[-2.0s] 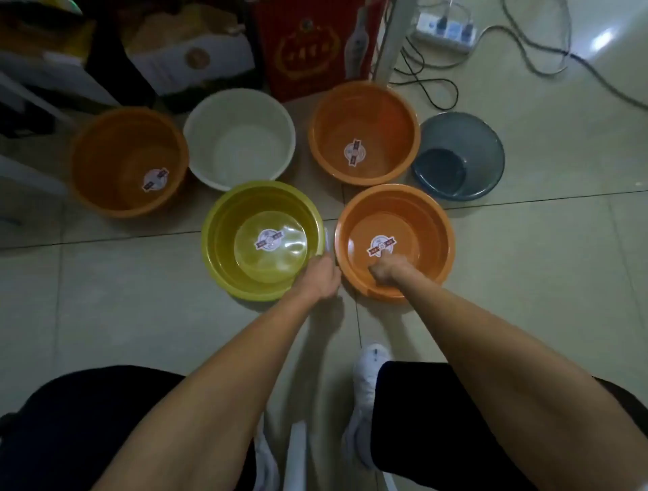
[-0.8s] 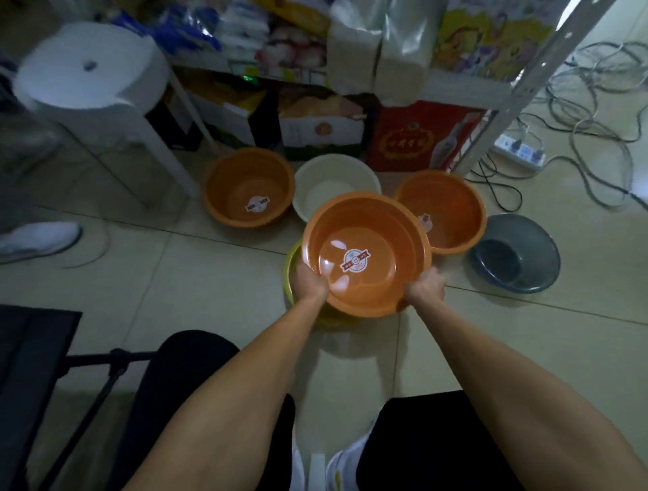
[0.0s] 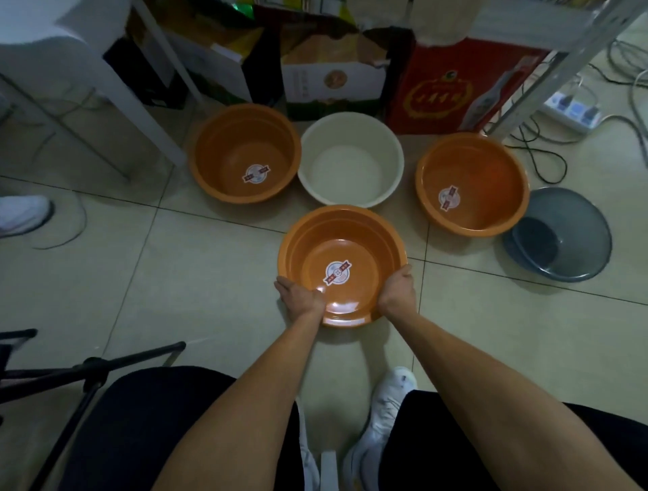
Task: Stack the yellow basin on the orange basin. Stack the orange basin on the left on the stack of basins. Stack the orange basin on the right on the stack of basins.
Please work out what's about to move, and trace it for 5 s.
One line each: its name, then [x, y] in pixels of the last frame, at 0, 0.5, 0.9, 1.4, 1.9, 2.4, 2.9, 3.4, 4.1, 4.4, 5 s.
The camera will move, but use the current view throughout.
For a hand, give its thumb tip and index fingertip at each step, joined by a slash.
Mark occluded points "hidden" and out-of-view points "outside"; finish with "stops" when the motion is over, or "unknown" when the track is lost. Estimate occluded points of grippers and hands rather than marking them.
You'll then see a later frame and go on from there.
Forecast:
orange plastic basin: [246, 154] [246, 154] [246, 154] [246, 154] [264, 149] [342, 241] [345, 269] stops
orange plastic basin: [472, 184] [472, 184] [472, 184] [472, 184] [472, 184] [472, 184] [472, 184] [472, 184] [472, 184] [472, 184] [479, 171]
left hand: [312, 293]/[275, 280] [305, 274]/[290, 273] [257, 196]/[257, 195] [227, 201]/[226, 191] [216, 178]/[224, 173] [305, 291]/[303, 291] [308, 306]/[302, 302] [321, 301]/[282, 263] [350, 252]/[329, 219] [433, 214]/[419, 212] [448, 182]/[436, 172]
right hand: [391, 282]/[412, 268] [377, 283]/[407, 265] [304, 222]/[308, 220] [273, 200]/[269, 176] [312, 205]/[297, 171] [399, 296]/[392, 283] [395, 313]/[389, 305] [385, 312]/[404, 278] [409, 277]/[423, 257] [479, 225]/[485, 231] [504, 220]/[503, 220]

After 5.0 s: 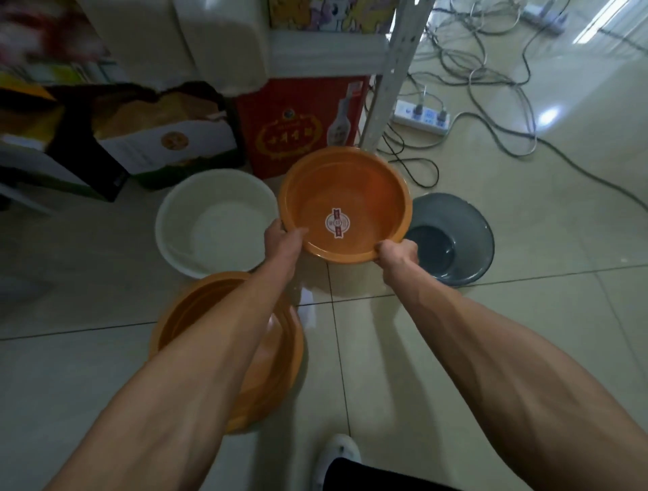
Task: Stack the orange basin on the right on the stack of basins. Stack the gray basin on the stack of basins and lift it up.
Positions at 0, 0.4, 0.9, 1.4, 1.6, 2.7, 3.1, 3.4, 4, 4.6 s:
orange plastic basin: [345, 205] [262, 256] [229, 348] [231, 348] [234, 345] [201, 255] [206, 216] [222, 230] [251, 286] [253, 289]
left hand: [308, 229]/[297, 219] [174, 267]/[144, 253] [154, 391]/[152, 366] [209, 398]/[163, 375] [206, 400]/[160, 376] [137, 331]/[144, 317] [170, 257]/[161, 246] [190, 264]/[184, 254] [213, 324]/[208, 315] [376, 262]/[374, 255]
right hand: [379, 249]/[383, 246] [330, 270]/[332, 261] [297, 341]/[302, 336] [266, 399]/[277, 343] [253, 402]/[280, 342] [270, 291]/[279, 302] [260, 236]/[254, 249] [267, 251]/[266, 254] [302, 307]/[305, 310] [428, 279]/[438, 260]

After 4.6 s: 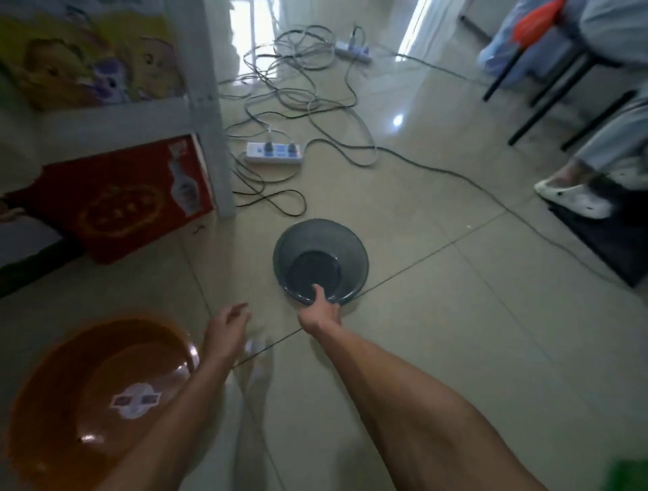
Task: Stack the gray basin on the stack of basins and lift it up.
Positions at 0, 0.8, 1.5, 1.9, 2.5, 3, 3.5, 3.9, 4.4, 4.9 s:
orange plastic basin: [106, 405] [106, 405] [106, 405] [107, 410] outside hidden hidden hidden hidden hidden
gray translucent basin: [321, 262] [213, 263] [121, 396] [125, 399] [40, 424] hidden hidden hidden hidden hidden
left hand: [250, 315]/[249, 307] [170, 301]/[158, 288] [53, 465]/[20, 470] [72, 442]/outside outside unknown
right hand: [306, 312]/[314, 287] [247, 291]/[252, 304] [159, 391]/[196, 344] [166, 393]/[198, 347] [125, 412]/[151, 374] unknown

